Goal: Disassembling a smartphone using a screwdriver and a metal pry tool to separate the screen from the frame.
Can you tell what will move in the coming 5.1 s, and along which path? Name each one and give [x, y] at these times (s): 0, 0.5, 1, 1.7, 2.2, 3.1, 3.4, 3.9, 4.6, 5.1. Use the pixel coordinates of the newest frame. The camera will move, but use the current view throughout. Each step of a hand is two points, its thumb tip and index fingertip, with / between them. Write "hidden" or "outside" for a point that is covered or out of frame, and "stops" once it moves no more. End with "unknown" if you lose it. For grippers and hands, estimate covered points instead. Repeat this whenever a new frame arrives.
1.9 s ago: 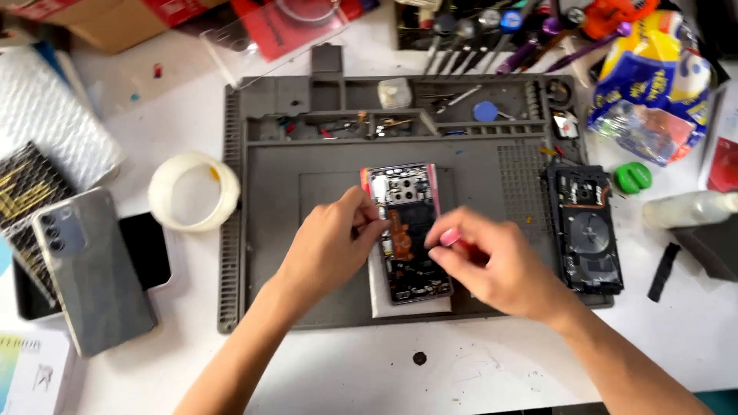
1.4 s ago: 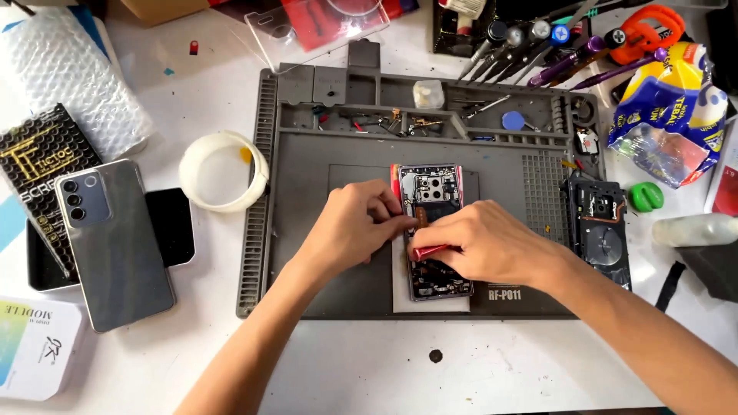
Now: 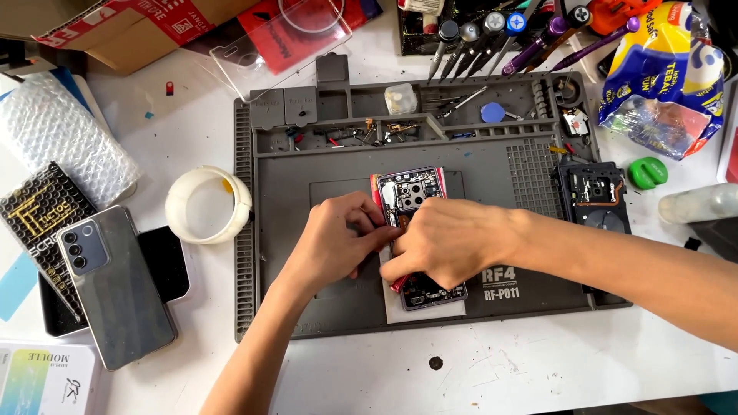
red precision screwdriver: [399, 282] [390, 291] [411, 257] [398, 279] [404, 272] [395, 227] [456, 192] [431, 216] [438, 213] [439, 215]
right hand: [430, 253]/[389, 282] [417, 253]/[390, 281] [415, 248]/[400, 261] [431, 250]/[390, 266] [425, 252]/[390, 277] [403, 227]/[395, 234] [451, 206]/[442, 161] [423, 230]/[447, 167] [419, 237]/[453, 178] [417, 242]/[452, 182]

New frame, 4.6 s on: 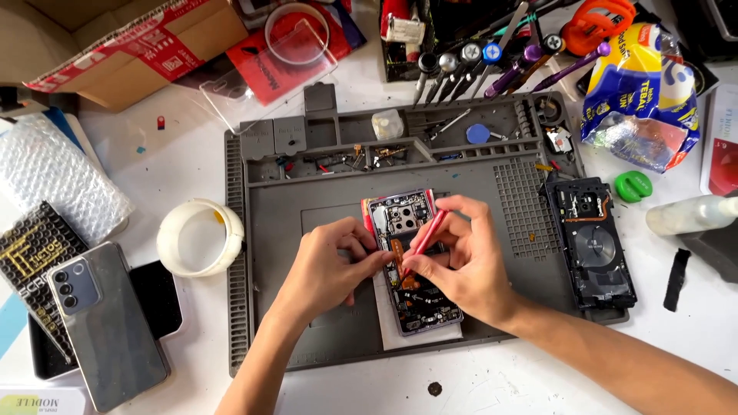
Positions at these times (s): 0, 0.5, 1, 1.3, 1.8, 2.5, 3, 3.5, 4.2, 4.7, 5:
red precision screwdriver: [426, 236] [426, 239] [435, 251] [435, 242] [428, 239] [433, 233] [439, 230] [440, 228] [407, 238] [344, 272] [327, 301]
left hand: [386, 260]/[374, 253] [388, 259]/[374, 252] [389, 259]/[375, 252] [389, 262]/[375, 253] [387, 263]/[375, 254] [384, 256]/[376, 250] [376, 292]/[394, 296] [397, 329]/[405, 319] [442, 323]/[376, 308] [414, 326]/[411, 330] [381, 372]/[416, 322]
right hand: [408, 261]/[438, 201] [406, 266]/[438, 205] [411, 275]/[452, 217] [411, 265]/[437, 209] [409, 258]/[430, 200] [415, 243]/[437, 190] [426, 242]/[440, 193] [429, 236]/[447, 190] [400, 262]/[401, 187] [370, 274]/[310, 262] [376, 289]/[289, 309]

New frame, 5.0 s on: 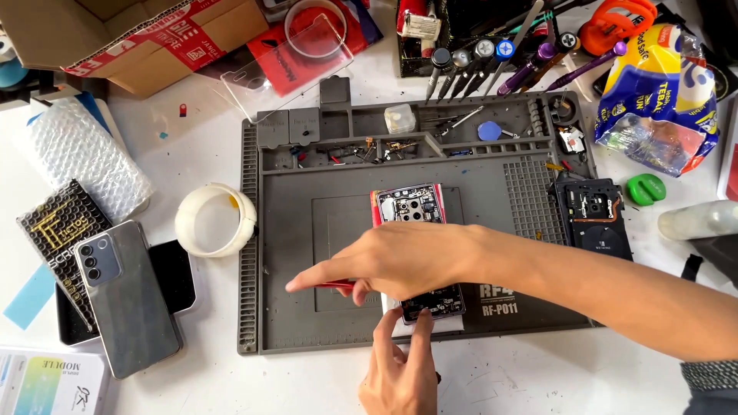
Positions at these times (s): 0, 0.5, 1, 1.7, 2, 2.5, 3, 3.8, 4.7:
red precision screwdriver: [337, 285] [328, 292] [334, 275] [334, 297] [332, 289] [337, 300] [337, 309] [343, 288] [337, 297]
left hand: [385, 357]/[422, 311] [387, 345]/[424, 312] [382, 356]/[425, 312] [420, 324]/[425, 315] stops
right hand: [384, 276]/[300, 290] [371, 271]/[295, 294] [358, 274]/[302, 274] [356, 285]/[297, 310] [352, 291]/[294, 296] [371, 279]/[300, 314] [365, 284]/[302, 331] [369, 283]/[312, 298] [355, 297]/[298, 309]

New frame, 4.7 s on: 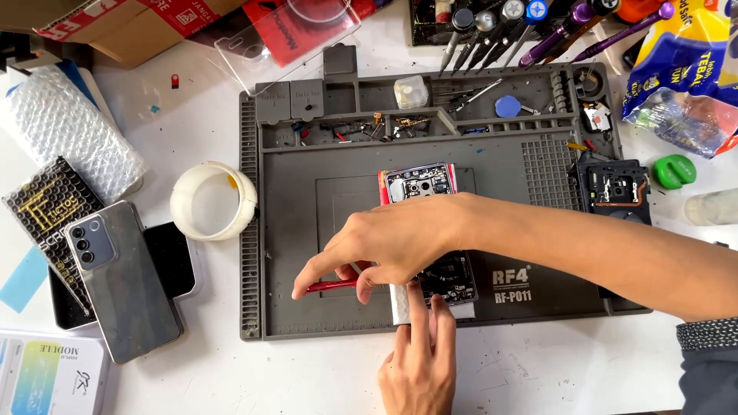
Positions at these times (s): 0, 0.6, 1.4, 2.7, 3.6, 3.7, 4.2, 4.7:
red precision screwdriver: [341, 284] [352, 297] [342, 296] [411, 194] [516, 275] [523, 300] [432, 255] [401, 257]
opened smartphone with red and white backing box: [429, 237] [429, 237] [429, 237] [429, 237] [440, 240] [451, 251] [433, 279] [423, 278]
left hand: [425, 312]/[432, 302] [426, 314]/[432, 299] [429, 312]/[433, 301] [402, 338]/[434, 298] [458, 294]/[393, 223] [443, 311]/[409, 224] [426, 318]/[392, 279] [421, 314]/[383, 278]
right hand: [361, 284]/[301, 296] [381, 274]/[322, 322] [377, 271]/[311, 318] [411, 205]/[394, 164] [480, 282]/[454, 284] [488, 310]/[468, 276] [424, 254]/[434, 257] [412, 242]/[402, 251]

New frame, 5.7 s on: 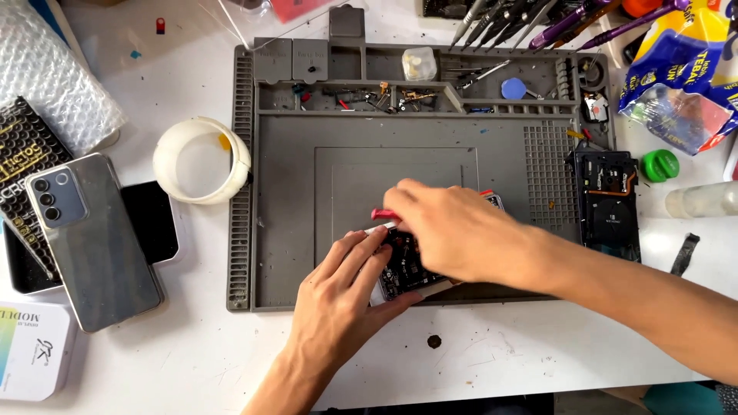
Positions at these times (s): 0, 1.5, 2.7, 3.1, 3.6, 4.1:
red precision screwdriver: [387, 216] [453, 177] [429, 168] [457, 143] [491, 141] [517, 178]
opened smartphone with red and white backing box: [431, 250] [444, 241] [435, 236] [438, 238] [450, 246] [456, 248]
left hand: [419, 286]/[387, 253] [434, 274]/[400, 233] [431, 271]/[402, 237] [432, 271]/[400, 237] [434, 287]/[395, 234] [428, 287]/[396, 232]
right hand: [423, 228]/[405, 224] [455, 186]/[424, 168] [412, 196]/[433, 128] [444, 170]/[456, 102] [508, 184]/[500, 134] [703, 199]/[713, 175]

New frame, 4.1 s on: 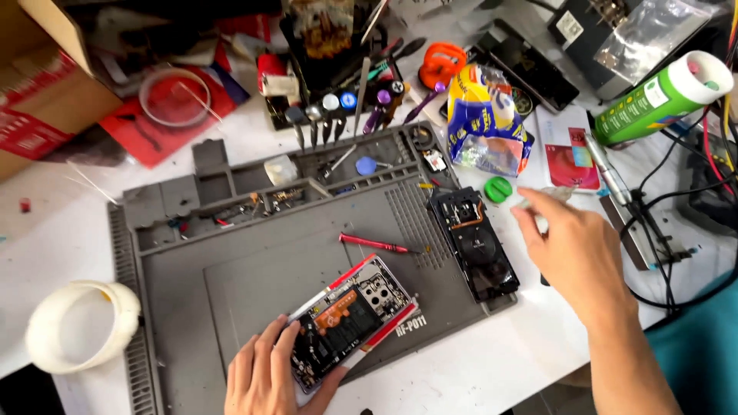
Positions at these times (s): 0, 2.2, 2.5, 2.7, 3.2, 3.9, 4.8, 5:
right hand: [519, 215]/[518, 194] [606, 317]/[575, 313] [600, 258]/[574, 250] [526, 279]/[495, 268] [445, 248]/[431, 240] [455, 230]/[446, 226] [500, 213]/[490, 210] [497, 212]/[489, 209]

